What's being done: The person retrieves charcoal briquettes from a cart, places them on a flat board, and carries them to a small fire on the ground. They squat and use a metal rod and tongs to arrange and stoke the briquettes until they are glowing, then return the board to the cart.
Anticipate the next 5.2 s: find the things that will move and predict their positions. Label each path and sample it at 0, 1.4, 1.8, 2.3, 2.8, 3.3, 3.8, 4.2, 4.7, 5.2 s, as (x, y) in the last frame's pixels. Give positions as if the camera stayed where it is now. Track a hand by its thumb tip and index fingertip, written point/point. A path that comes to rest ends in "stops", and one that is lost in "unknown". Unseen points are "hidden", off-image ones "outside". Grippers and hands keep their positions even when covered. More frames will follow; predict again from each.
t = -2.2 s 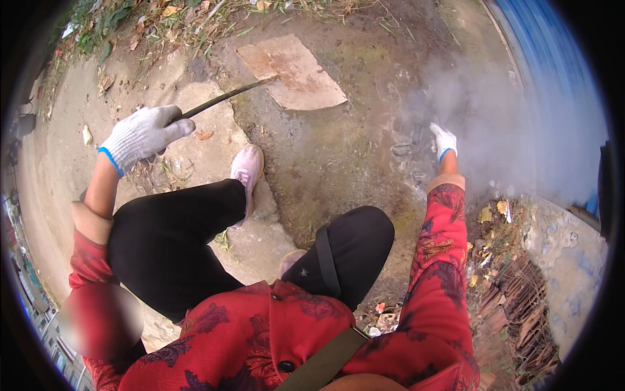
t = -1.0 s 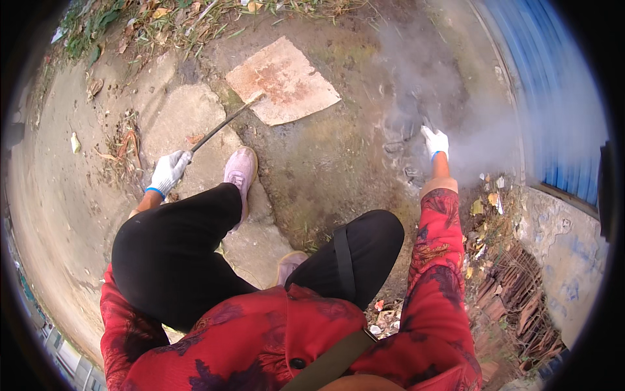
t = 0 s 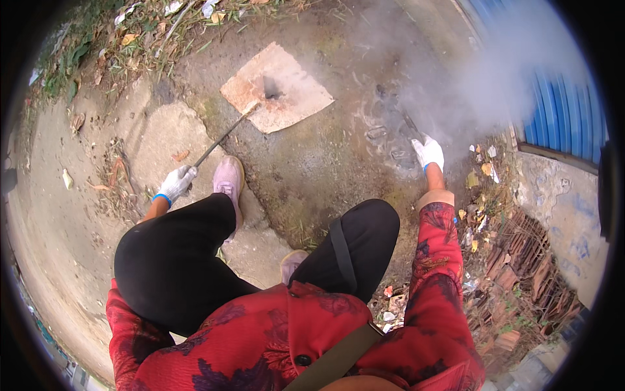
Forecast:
metal tongs: (406, 119) (401, 92) (400, 87) (406, 92) (408, 93) (383, 88) (400, 117) (393, 148) (399, 83) (408, 90)
charcoal briquette: hidden hidden hidden hidden hidden (361, 63) (290, 80) stops
right hand: (414, 141)/(421, 134) (401, 107)/(410, 101) (400, 97)/(413, 94) (406, 104)/(414, 99) (410, 103)/(420, 104) (389, 110)/(392, 109) (407, 138)/(414, 134) (401, 167)/(407, 163) (401, 97)/(410, 93) (411, 106)/(422, 103)

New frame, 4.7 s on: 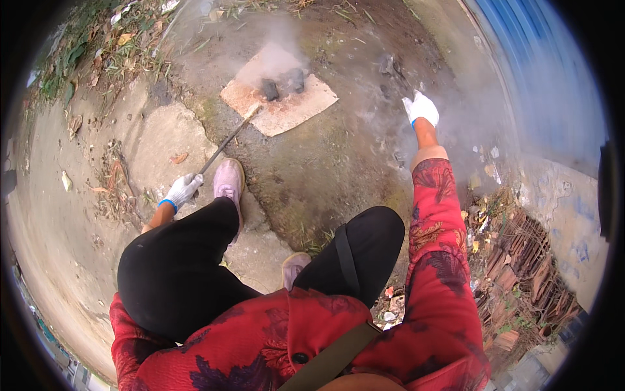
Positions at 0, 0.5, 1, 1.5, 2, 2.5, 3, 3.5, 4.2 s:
metal tongs: (403, 83) (412, 91) (401, 90) (427, 152) (418, 103) (419, 105) (419, 107) (420, 109) hidden
right hand: (405, 98)/(415, 93) (415, 107)/(426, 104) (402, 106)/(411, 96) (425, 173)/(432, 167) (415, 116)/(423, 128) (437, 168)/(447, 173) (418, 173)/(429, 169) (418, 122)/(430, 127) (443, 157)/(450, 159)

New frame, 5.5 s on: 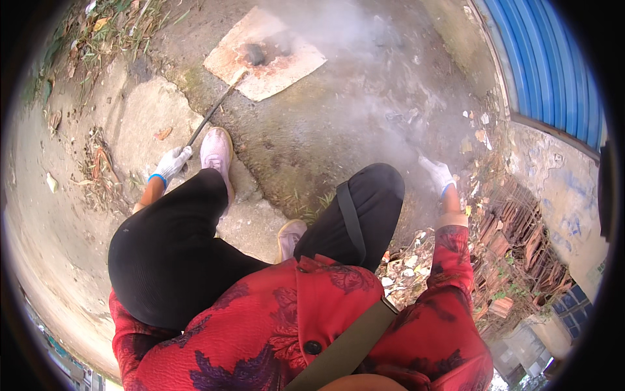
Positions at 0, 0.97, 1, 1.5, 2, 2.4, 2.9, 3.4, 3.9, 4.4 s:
metal tongs: (410, 143) (423, 94) (425, 107) (414, 136) (426, 88) (422, 132) (430, 96) (424, 119) (388, 67) (382, 62)
right hand: (421, 156)/(423, 157) (425, 121)/(433, 124) (429, 132)/(434, 134) (428, 162)/(433, 152) (432, 109)/(443, 103) (422, 148)/(431, 147) (428, 113)/(437, 113) (422, 134)/(431, 133) (385, 74)/(401, 72) (378, 71)/(392, 67)

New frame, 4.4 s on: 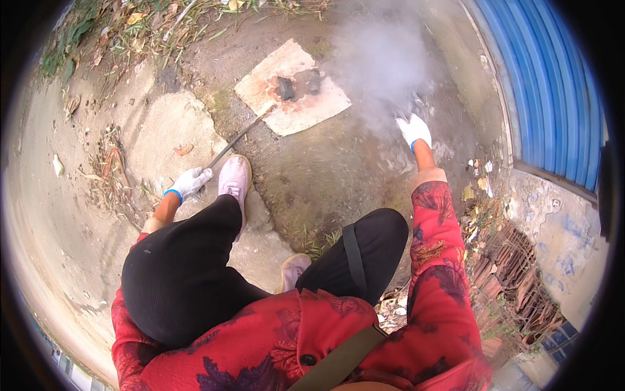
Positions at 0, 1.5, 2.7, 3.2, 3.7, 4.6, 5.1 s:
metal tongs: (400, 110) (406, 106) (413, 105) (382, 105) (340, 108) (381, 114) (398, 118)
charcoal briquette: hidden (397, 96) (321, 93) stops
right hand: (397, 119)/(409, 116) (402, 117)/(412, 113) (407, 112)/(419, 110) (406, 115)/(413, 119) (357, 142)/(357, 137) (401, 115)/(411, 119) (398, 129)/(398, 132)

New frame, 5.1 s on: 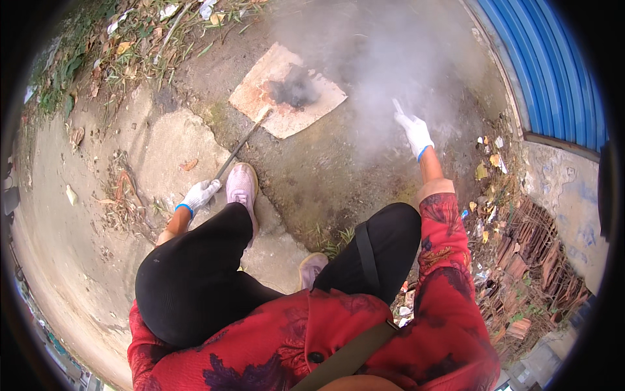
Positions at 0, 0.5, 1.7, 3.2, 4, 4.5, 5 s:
metal tongs: (396, 104) (409, 106) hidden (408, 91) (345, 100) (411, 95) (409, 93)
charcoal briquette: hidden hidden hidden (400, 102) (284, 114) stops
right hand: (397, 115)/(399, 118) (410, 117)/(420, 107) (431, 93)/(439, 94) (410, 98)/(411, 100) (359, 135)/(370, 116) (404, 103)/(418, 102) (406, 98)/(415, 97)

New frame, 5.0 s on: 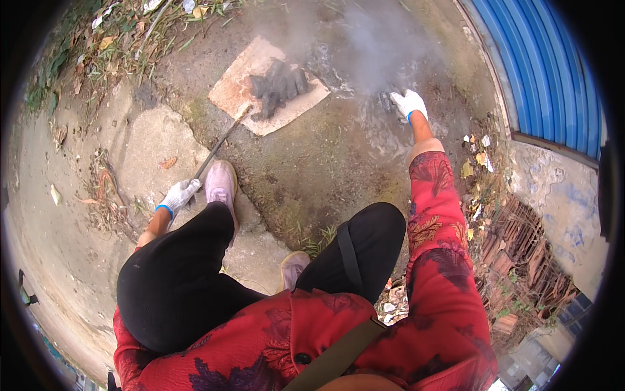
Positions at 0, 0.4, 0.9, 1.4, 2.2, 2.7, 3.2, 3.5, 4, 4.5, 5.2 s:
metal tongs: (394, 90) (398, 89) (368, 85) (304, 91) (402, 80) (394, 92) (402, 87) (415, 93) (392, 98) (320, 81) (413, 119)
right hand: (392, 95)/(401, 94) (396, 94)/(406, 92) (377, 107)/(378, 103) (327, 117)/(333, 107) (396, 85)/(406, 84) (392, 105)/(406, 96) (394, 95)/(408, 88) (411, 94)/(419, 95) (391, 93)/(394, 101) (337, 97)/(346, 97) (417, 141)/(429, 144)

